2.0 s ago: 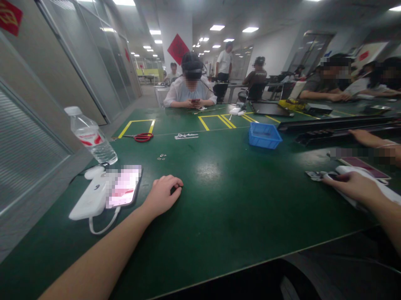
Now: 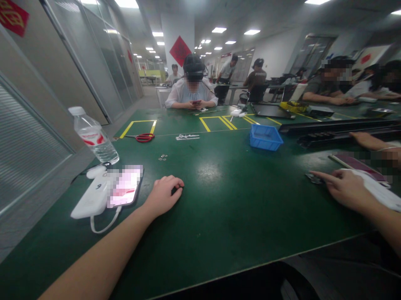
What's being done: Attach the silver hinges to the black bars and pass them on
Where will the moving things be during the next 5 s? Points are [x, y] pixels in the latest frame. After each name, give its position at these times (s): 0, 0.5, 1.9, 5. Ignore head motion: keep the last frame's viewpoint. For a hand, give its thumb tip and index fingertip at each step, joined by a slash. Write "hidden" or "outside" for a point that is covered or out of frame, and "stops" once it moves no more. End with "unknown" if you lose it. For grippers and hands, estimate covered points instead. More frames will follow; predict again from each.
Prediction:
black bar with silver frame: hidden hidden [342, 182] [273, 188]
bunch of silver hinges and nuts: [315, 178] [307, 175] stops
right hand: [326, 180]/[316, 174] [325, 178]/[320, 174] [327, 183]/[334, 180] [262, 189]/[259, 180]

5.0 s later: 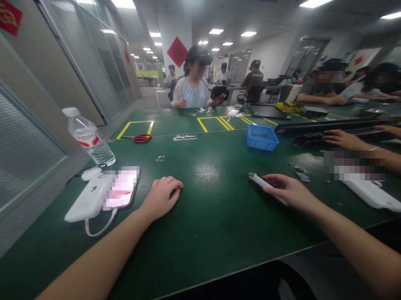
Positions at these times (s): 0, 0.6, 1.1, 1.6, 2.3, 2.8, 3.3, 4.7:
black bar with silver frame: [268, 188] [197, 194] [194, 206] [194, 206] [194, 206] [194, 206] [193, 212] [201, 214]
bunch of silver hinges and nuts: [301, 172] [301, 172] [301, 172] [294, 168] [196, 165] [180, 175] [183, 179] hidden
left hand: [178, 190]/[182, 190] [185, 195]/[187, 189] [183, 190]/[188, 188] [183, 189]/[188, 188] [183, 193]/[188, 194] [175, 184]/[178, 181] [178, 188]/[187, 177] [165, 179]/[168, 170]
right hand: [258, 189]/[255, 181] [198, 205]/[195, 188] [296, 165]/[296, 163] [289, 160]/[288, 165] [193, 159]/[190, 162] [200, 151]/[189, 158] [195, 191]/[191, 186] unknown

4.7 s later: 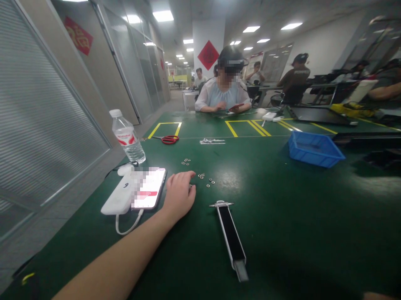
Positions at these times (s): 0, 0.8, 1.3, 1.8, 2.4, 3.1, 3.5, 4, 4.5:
left hand: [191, 185]/[195, 175] [190, 186]/[196, 169] [202, 195]/[209, 178] [201, 196]/[208, 186] [208, 204]/[212, 189] [209, 206]/[214, 201] [210, 206]/[213, 203] [212, 209]/[215, 205] [212, 209]/[215, 206]

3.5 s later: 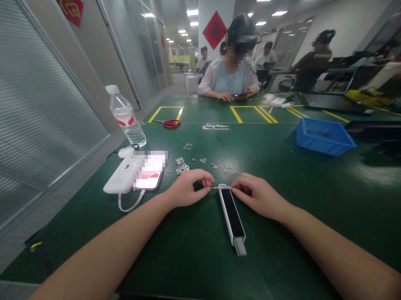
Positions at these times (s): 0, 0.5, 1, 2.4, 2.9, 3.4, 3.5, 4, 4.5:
left hand: [210, 188]/[214, 185] [212, 191]/[215, 187] [212, 191]/[216, 188] [206, 191]/[219, 167] [205, 189]/[218, 165] [205, 188]/[217, 163] [205, 186]/[216, 164] [203, 181]/[210, 169] [204, 183]/[213, 175]

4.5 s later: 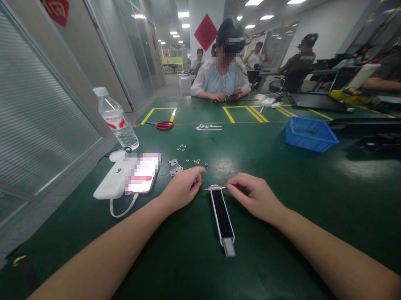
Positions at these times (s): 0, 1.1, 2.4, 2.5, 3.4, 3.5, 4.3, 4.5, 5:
left hand: [198, 184]/[206, 175] [220, 205]/[232, 205] [205, 192]/[209, 191] [205, 192]/[209, 191] [207, 193]/[210, 191] [207, 192]/[209, 192] [206, 193]/[210, 191] [207, 193]/[210, 191] [202, 195]/[210, 186]
right hand: [228, 186]/[226, 191] [221, 201]/[219, 206] [229, 191]/[226, 191] [229, 191]/[226, 191] [224, 190]/[221, 190] stops

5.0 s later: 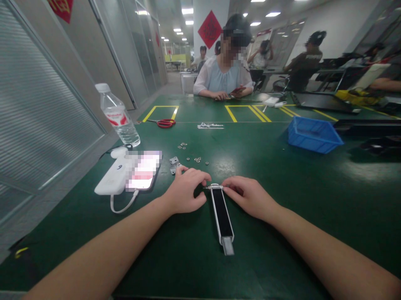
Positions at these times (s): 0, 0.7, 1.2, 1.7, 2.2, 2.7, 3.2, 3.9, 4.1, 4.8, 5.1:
left hand: [202, 194]/[210, 184] [202, 182]/[205, 171] [202, 183]/[203, 170] [180, 166]/[180, 154] [176, 169]/[185, 154] [187, 177]/[200, 165] [192, 180]/[197, 176] [196, 180]/[204, 179] [200, 185]/[206, 178] [202, 185]/[205, 181] [203, 188]/[204, 184]

